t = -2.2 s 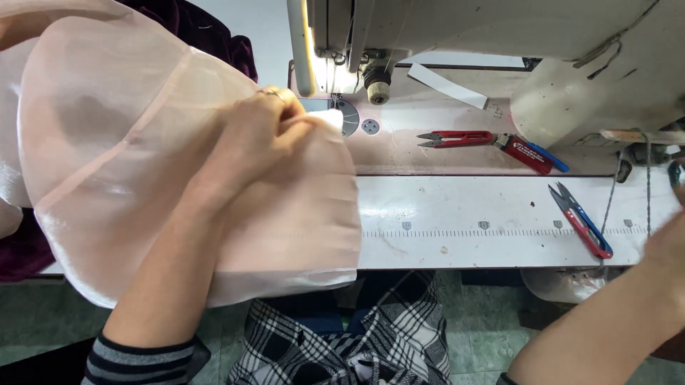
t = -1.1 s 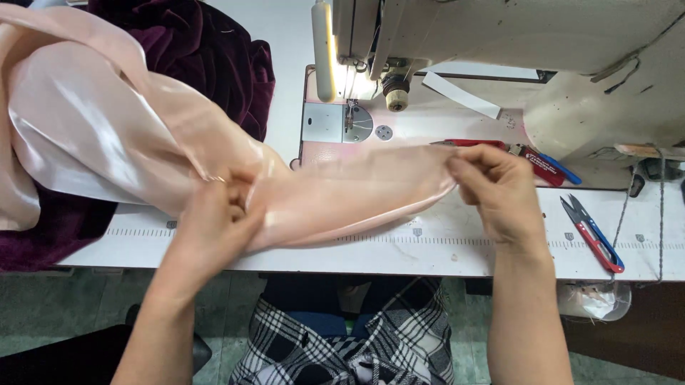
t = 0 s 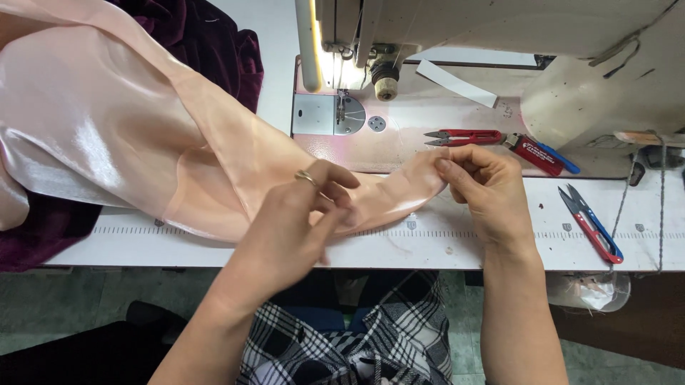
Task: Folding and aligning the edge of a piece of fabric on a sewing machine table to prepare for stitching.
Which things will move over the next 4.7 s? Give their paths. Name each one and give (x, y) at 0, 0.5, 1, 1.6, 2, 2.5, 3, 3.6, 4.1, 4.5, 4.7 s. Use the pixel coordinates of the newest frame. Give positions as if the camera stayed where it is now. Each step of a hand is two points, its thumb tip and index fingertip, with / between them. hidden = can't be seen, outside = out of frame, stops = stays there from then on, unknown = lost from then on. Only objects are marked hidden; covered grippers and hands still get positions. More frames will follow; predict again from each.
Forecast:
peach satin fabric: (166, 139) (165, 142) (168, 143) (168, 139) (177, 142) (188, 138) (188, 139) (184, 140) (182, 142) stops
left hand: (346, 209)/(354, 189) (359, 193)/(351, 169) (344, 170)/(344, 169) (261, 131)/(260, 110) (425, 206)/(397, 166) (354, 160)/(377, 147) (409, 191)/(404, 183) (393, 180)/(387, 186) stops
right hand: (440, 162)/(436, 160) (442, 166)/(440, 167) (440, 167)/(440, 170) (435, 168)/(435, 169) (436, 172)/(434, 173) (430, 185)/(432, 185) (409, 190)/(408, 193) (466, 154)/(464, 126) (436, 173)/(438, 173) (430, 176)/(445, 181) (424, 180)/(442, 186)

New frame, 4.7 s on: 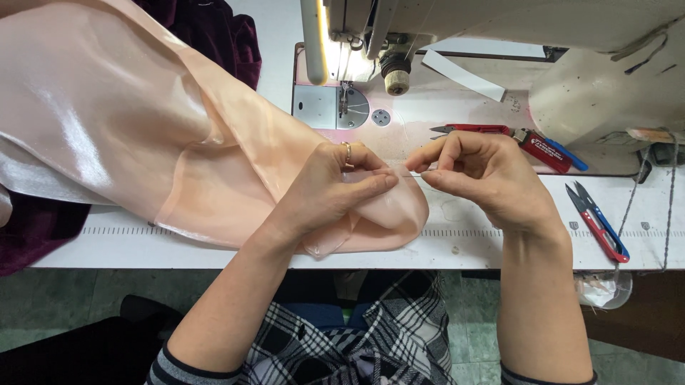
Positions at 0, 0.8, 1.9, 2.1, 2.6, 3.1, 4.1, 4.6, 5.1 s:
left hand: (395, 178)/(389, 183) (401, 182)/(399, 187) (400, 186)/(406, 187) (401, 184)/(401, 189) (400, 185)/(395, 187) (392, 179)/(387, 182) (394, 181)/(394, 182) (400, 184)/(394, 187) (395, 184)/(388, 189)
right hand: (427, 176)/(446, 183) (408, 178)/(432, 188) (418, 184)/(432, 186) (428, 183)/(435, 184) (427, 179)/(444, 179) (431, 171)/(450, 176) (434, 176)/(451, 178) (426, 181)/(444, 183) (431, 176)/(449, 181)

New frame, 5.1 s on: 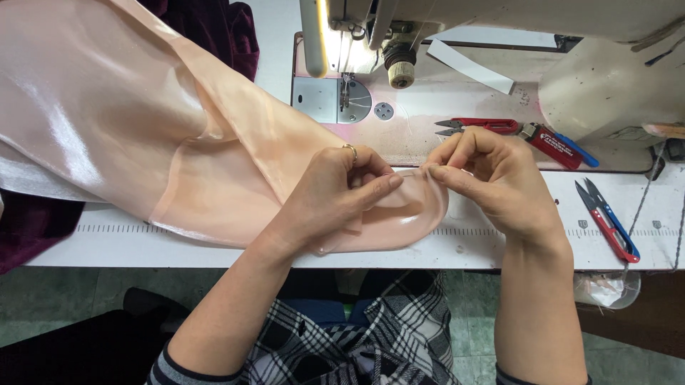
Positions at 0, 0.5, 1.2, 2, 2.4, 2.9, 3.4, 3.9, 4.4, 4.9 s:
thin metal needle: (417, 171) (412, 177) (418, 182) (410, 189) (418, 179) (421, 174) (423, 171) (423, 174) (418, 174) (414, 181)
left hand: (398, 180)/(391, 186) (399, 189)/(399, 191) (402, 185)/(399, 190) (394, 172)/(400, 174) (309, 139)/(309, 132) (348, 189)/(369, 168) (398, 186)/(395, 174) (394, 174)/(394, 179) (398, 179)/(388, 185) (411, 187)/(403, 187)

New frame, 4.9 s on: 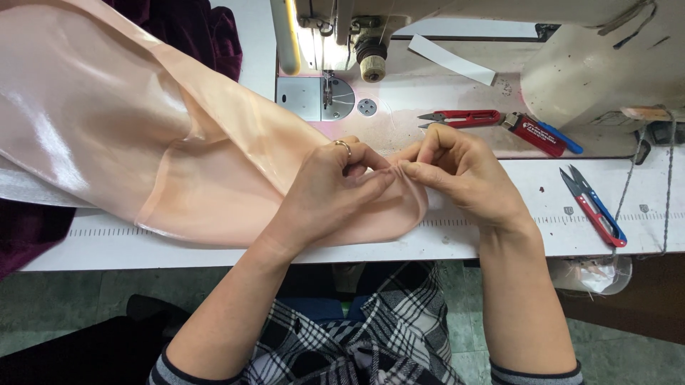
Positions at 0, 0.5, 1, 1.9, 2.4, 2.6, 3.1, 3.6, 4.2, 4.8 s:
left hand: (392, 174)/(385, 175) (380, 172)/(372, 174) (387, 176)/(384, 175) (389, 184)/(388, 183) (378, 177)/(377, 178) (391, 178)/(384, 178) (375, 177)/(374, 176) (395, 182)/(392, 182) (385, 177)/(382, 179) (382, 178)/(377, 181)

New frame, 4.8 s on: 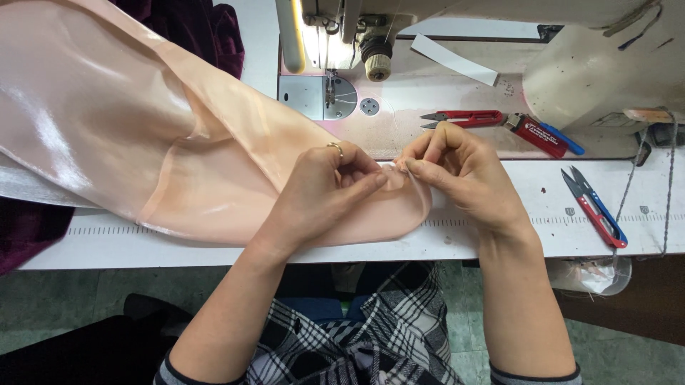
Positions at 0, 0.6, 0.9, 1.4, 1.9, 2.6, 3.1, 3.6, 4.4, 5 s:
left hand: (384, 177)/(379, 180) (379, 178)/(376, 176) (392, 180)/(382, 179) (385, 179)/(379, 183) (344, 185)/(351, 175) (380, 180)/(372, 175) (378, 176)/(372, 181) (380, 176)/(385, 161) (375, 177)/(360, 164) (375, 178)/(361, 173)

